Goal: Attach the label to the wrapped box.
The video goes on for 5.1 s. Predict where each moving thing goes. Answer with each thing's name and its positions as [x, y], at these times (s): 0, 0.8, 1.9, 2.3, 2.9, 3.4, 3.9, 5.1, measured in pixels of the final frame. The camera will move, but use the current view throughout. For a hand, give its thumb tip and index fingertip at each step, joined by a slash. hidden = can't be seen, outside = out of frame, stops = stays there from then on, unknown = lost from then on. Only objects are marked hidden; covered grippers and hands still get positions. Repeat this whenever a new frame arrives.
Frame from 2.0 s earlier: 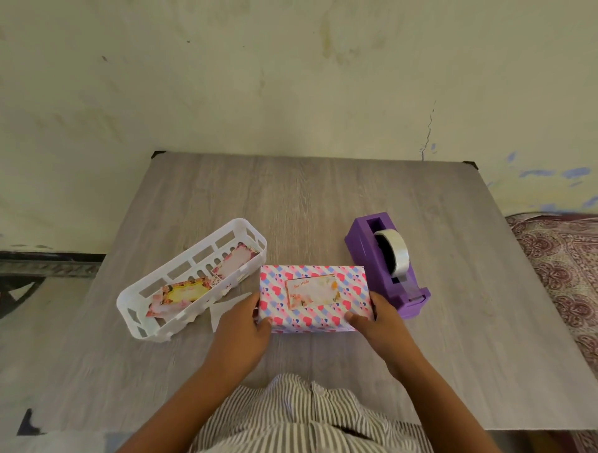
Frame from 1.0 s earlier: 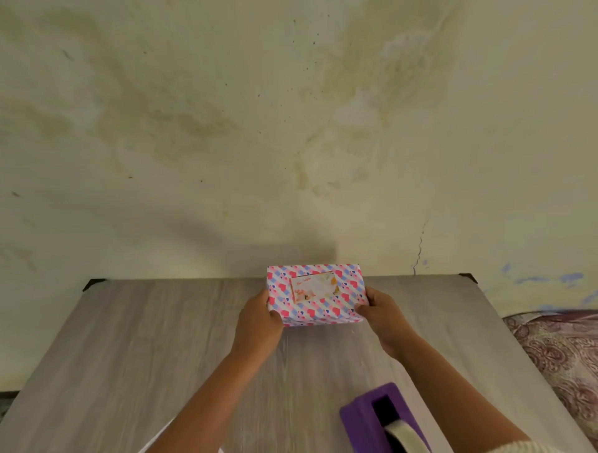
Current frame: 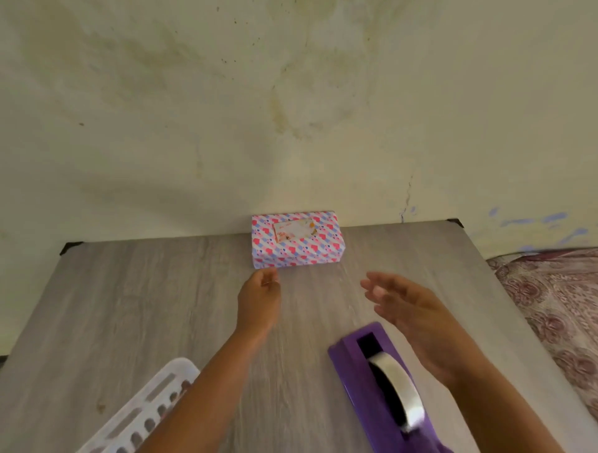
purple tape dispenser: [388, 394] [384, 391] [442, 387] [525, 405] [521, 401] [528, 384] stops
white plastic basket of labels: [145, 414] [145, 414] [145, 414] [145, 414] [145, 414] [145, 414] [137, 442] [143, 385]
left hand: [274, 277]/[278, 271] [365, 371]/[359, 340] [468, 416]/[437, 340] [566, 422]/[536, 351] [569, 417]/[529, 343] [412, 442]/[389, 392] outside outside
right hand: [373, 296]/[363, 278] outside/[430, 447] outside outside outside outside/[466, 445] outside [184, 410]/[201, 372]

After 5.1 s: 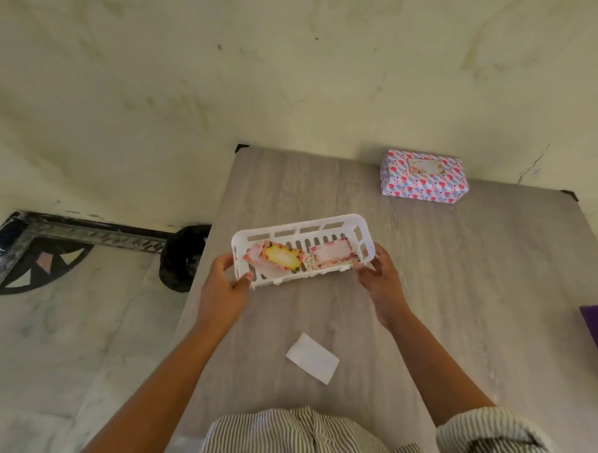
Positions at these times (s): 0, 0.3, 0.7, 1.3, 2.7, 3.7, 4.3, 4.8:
white plastic basket of labels: [304, 250] [296, 197] [300, 159] stops
white backing paper: [312, 358] [312, 358] [312, 358] [312, 358] [229, 326] [129, 285] [306, 196] [330, 185]
left hand: [250, 270]/[234, 250] [245, 197]/[244, 184] [262, 168]/[256, 143] [235, 232]/[226, 216] [216, 315]/[218, 307] [79, 264]/[83, 259] [213, 194]/[222, 172] [252, 170]/[248, 148]
right hand: [353, 263]/[362, 245] [340, 217]/[347, 203] [340, 176]/[334, 168] [283, 236]/[304, 218] [243, 321]/[246, 320] [118, 287]/[122, 280] [295, 190]/[300, 192] [324, 174]/[327, 173]

